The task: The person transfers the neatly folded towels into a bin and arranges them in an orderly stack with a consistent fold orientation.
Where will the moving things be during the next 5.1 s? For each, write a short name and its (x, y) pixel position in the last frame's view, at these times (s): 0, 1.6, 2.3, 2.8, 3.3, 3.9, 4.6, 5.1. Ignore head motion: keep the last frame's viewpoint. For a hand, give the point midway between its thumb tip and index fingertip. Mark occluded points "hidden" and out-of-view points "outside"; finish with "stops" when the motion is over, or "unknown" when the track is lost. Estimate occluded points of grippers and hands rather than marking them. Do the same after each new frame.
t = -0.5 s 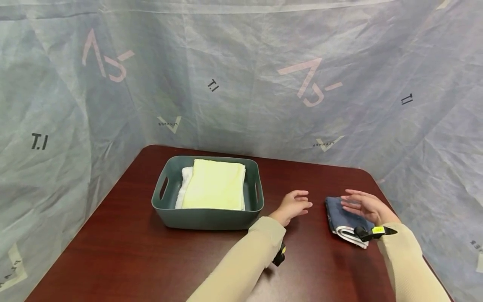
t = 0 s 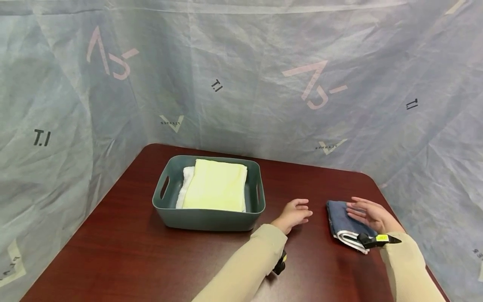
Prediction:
folded blue towel with white trim: (348, 223) (348, 223) (341, 222) (336, 221) (334, 222) (334, 218) (338, 210) (338, 205)
left hand: (312, 208) (319, 213) (318, 214) (317, 213) (318, 214) (317, 211) (319, 200) (319, 193)
right hand: (353, 201) (373, 218) unknown

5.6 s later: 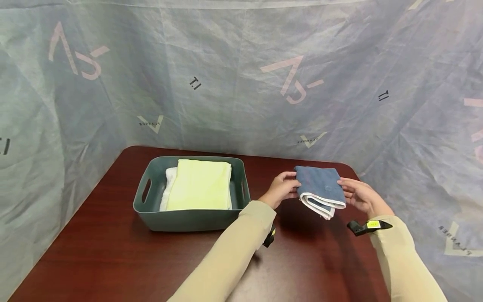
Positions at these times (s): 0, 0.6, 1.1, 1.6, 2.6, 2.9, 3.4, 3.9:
folded blue towel with white trim: (320, 189) (315, 182) (311, 176) (303, 170) (284, 159) (279, 158) (266, 155) hidden
left hand: (301, 179) (296, 172) (291, 165) (283, 159) (262, 149) (256, 149) (245, 145) unknown
right hand: (340, 181) (336, 174) (332, 168) (325, 161) (304, 148) (300, 146) (288, 143) unknown

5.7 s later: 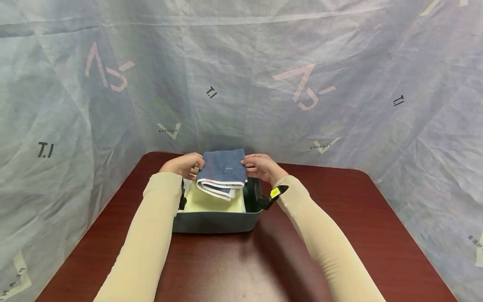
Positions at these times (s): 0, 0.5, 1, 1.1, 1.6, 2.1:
folded blue towel with white trim: (222, 171) (218, 181) (217, 184) stops
left hand: (203, 166) (200, 175) (203, 179) (202, 179) (197, 176) unknown
right hand: (242, 161) (237, 171) (236, 174) (236, 175) (238, 172) unknown

